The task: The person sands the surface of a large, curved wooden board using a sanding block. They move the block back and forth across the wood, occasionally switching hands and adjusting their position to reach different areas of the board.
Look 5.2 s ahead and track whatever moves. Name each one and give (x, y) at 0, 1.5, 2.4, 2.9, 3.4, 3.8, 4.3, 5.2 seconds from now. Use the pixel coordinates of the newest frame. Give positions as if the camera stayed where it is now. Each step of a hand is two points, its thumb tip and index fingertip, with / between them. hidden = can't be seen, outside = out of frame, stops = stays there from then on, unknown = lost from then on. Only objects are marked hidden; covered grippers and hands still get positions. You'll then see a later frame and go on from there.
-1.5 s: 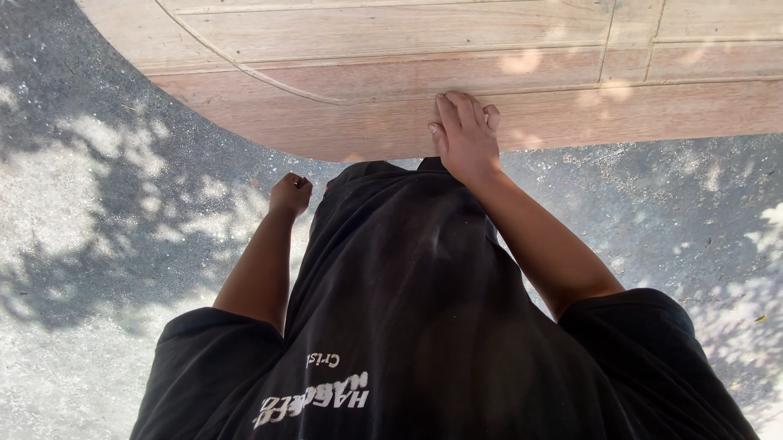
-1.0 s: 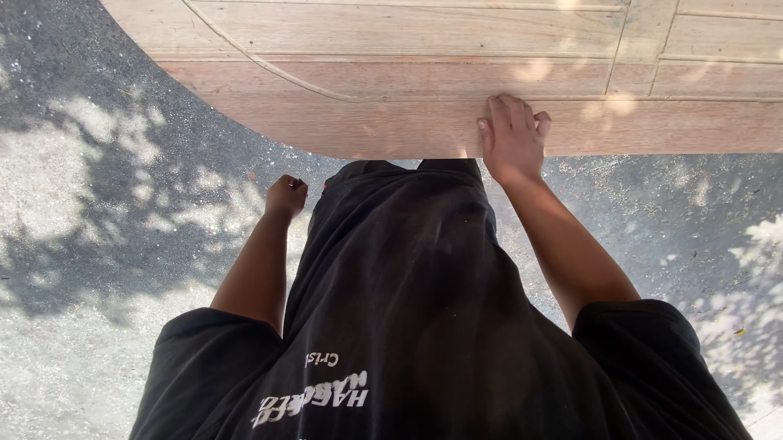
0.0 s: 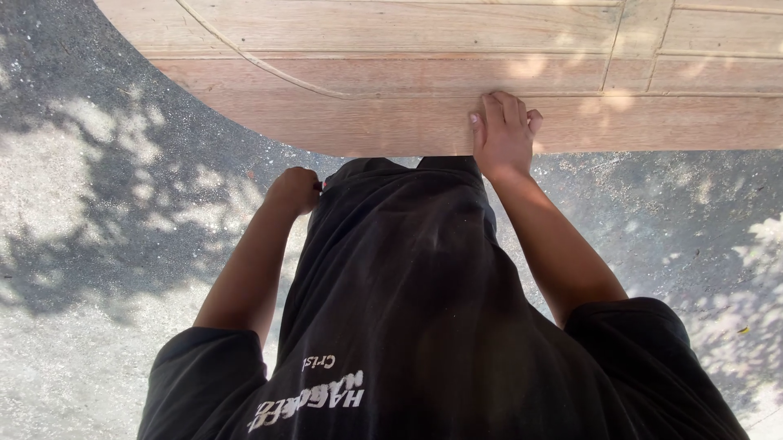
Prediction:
folded reddish-brown sandpaper: (318, 186) (502, 106) (483, 107) (379, 112) (362, 157) (355, 161) (357, 168) (360, 168)
left hand: (317, 190)/(315, 188) (488, 108)/(503, 107) (470, 109)/(482, 106) (361, 118)/(373, 117) (370, 164)/(370, 152) (362, 169)/(360, 157) (364, 176)/(361, 164) (367, 175)/(364, 164)
right hand: (472, 115)/(484, 99) (562, 108)/(593, 87) (553, 107)/(585, 85) (532, 105)/(543, 82) (459, 116)/(466, 91) (439, 113)/(442, 84) (395, 111)/(397, 76) (414, 116)/(410, 81)

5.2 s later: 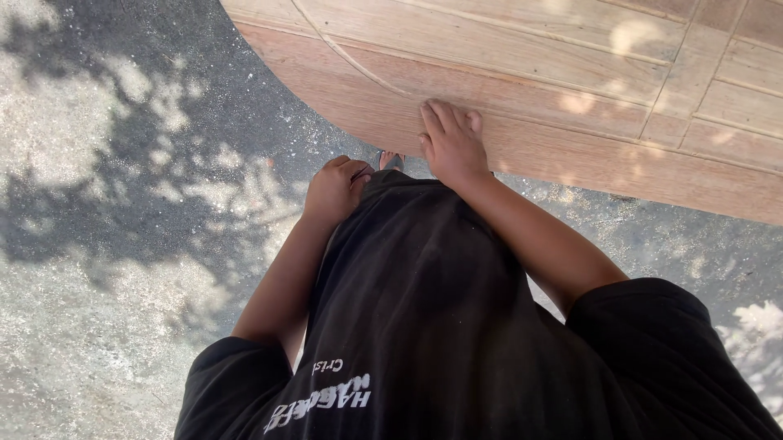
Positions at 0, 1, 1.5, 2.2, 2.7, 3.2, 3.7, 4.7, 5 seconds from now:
right hand: (420, 136)/(422, 104) (432, 97)/(446, 91) (462, 111)/(467, 106) (472, 137)/(480, 123) (441, 105)/(466, 76) (404, 95)/(423, 64) (380, 85)/(389, 52) (480, 104)/(497, 85) (470, 109)/(485, 83)

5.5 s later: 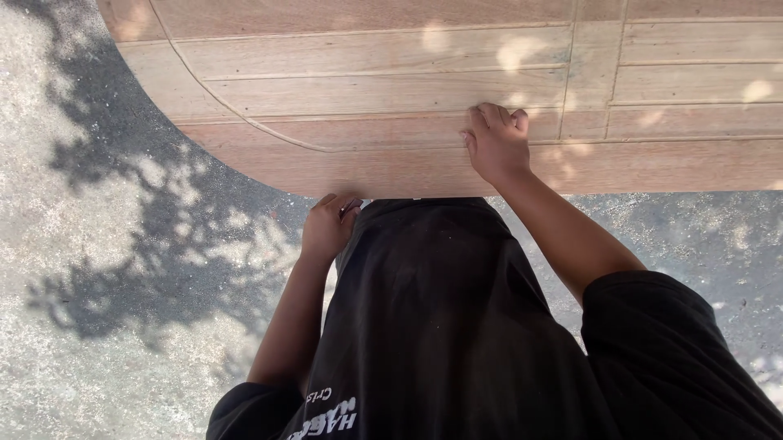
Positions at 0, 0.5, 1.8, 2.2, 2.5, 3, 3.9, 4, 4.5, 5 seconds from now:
folded reddish-brown sandpaper: (350, 208) (377, 210) (381, 210) (386, 210) (390, 211) (394, 213) (427, 204) (458, 179) (504, 143) (501, 159)
left hand: (358, 213)/(357, 206) (387, 215)/(387, 207) (388, 216)/(388, 204) (392, 216)/(393, 204) (397, 220)/(399, 210) (402, 220)/(404, 211) (435, 186)/(426, 182) (460, 167)/(451, 165) (502, 130)/(495, 136) (500, 142)/(492, 147)
right hand: (466, 135)/(473, 111) (476, 139)/(482, 113) (469, 113)/(480, 103) (505, 117)/(508, 111) (465, 148)/(469, 124) (479, 173)/(495, 140) (536, 164)/(555, 151) (545, 161)/(550, 150) (550, 139)/(575, 120) (557, 138)/(581, 120)

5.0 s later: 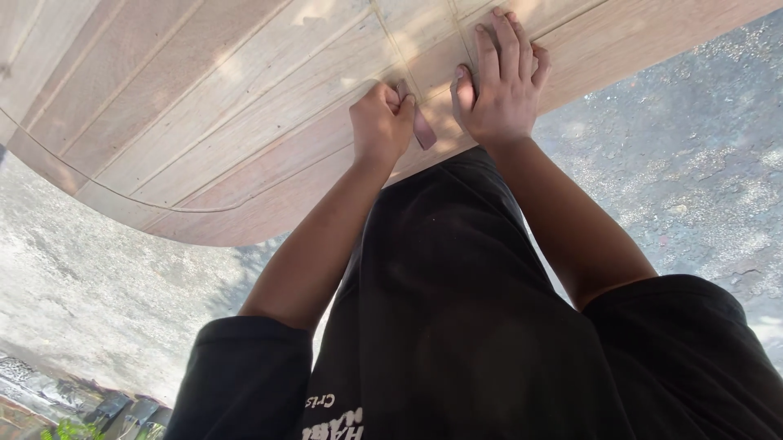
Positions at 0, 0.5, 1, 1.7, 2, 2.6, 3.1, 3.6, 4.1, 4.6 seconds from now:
folded reddish-brown sandpaper: (416, 117) (421, 111) (424, 110) (435, 116) (417, 105) (416, 72) (410, 61) (424, 79) (427, 83) (419, 87)
left hand: (406, 97)/(396, 110) (413, 93)/(403, 106) (413, 84)/(403, 100) (427, 102)/(413, 118) (404, 108)/(404, 103) (292, 95)/(246, 81) (293, 96)/(245, 83) (294, 97)/(247, 83) (298, 100)/(252, 89) (295, 99)/(250, 89)
right hand: (461, 68)/(479, 28) (464, 71)/(482, 33) (470, 69)/(490, 31) (445, 95)/(456, 67) (419, 115)/(416, 103) (412, 60)/(412, 58) (407, 48)/(412, 47) (422, 61)/(425, 49) (427, 58)/(428, 62) (415, 60)/(422, 66)

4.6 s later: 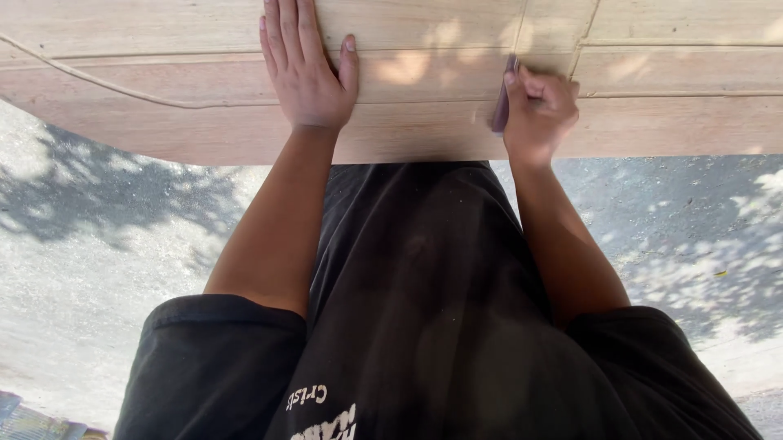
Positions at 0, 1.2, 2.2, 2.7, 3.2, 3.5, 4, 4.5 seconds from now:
folded reddish-brown sandpaper: (505, 94) (498, 104) (498, 86) (491, 85) (489, 89) (509, 38) (504, 21) (517, 24)
right hand: (514, 66)/(522, 76) (502, 84)/(507, 91) (501, 70)/(508, 63) (490, 65)/(490, 61) (491, 68)/(493, 57) (506, 33)/(506, 30) (506, 18)/(502, 28) (504, 13)/(503, 18)

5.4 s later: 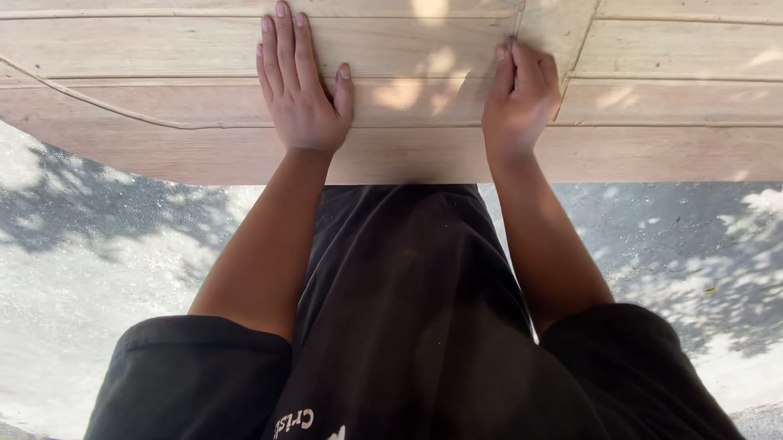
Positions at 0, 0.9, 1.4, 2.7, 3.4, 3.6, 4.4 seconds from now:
folded reddish-brown sandpaper: (509, 51) (508, 17) (520, 34) (520, 51) (504, 120) (515, 78) (509, 82)
left hand: (343, 65)/(299, 22) (336, 62)/(288, 17) (339, 57)/(287, 11) (336, 56)/(286, 10) (334, 60)/(284, 12) (333, 60)/(284, 14) (334, 65)/(286, 20)
right hand: (505, 49)/(509, 41) (509, 16)/(504, 17) (512, 35)/(511, 26) (510, 49)/(509, 44) (499, 113)/(499, 104) (507, 78)/(504, 80) (503, 76)/(501, 81)

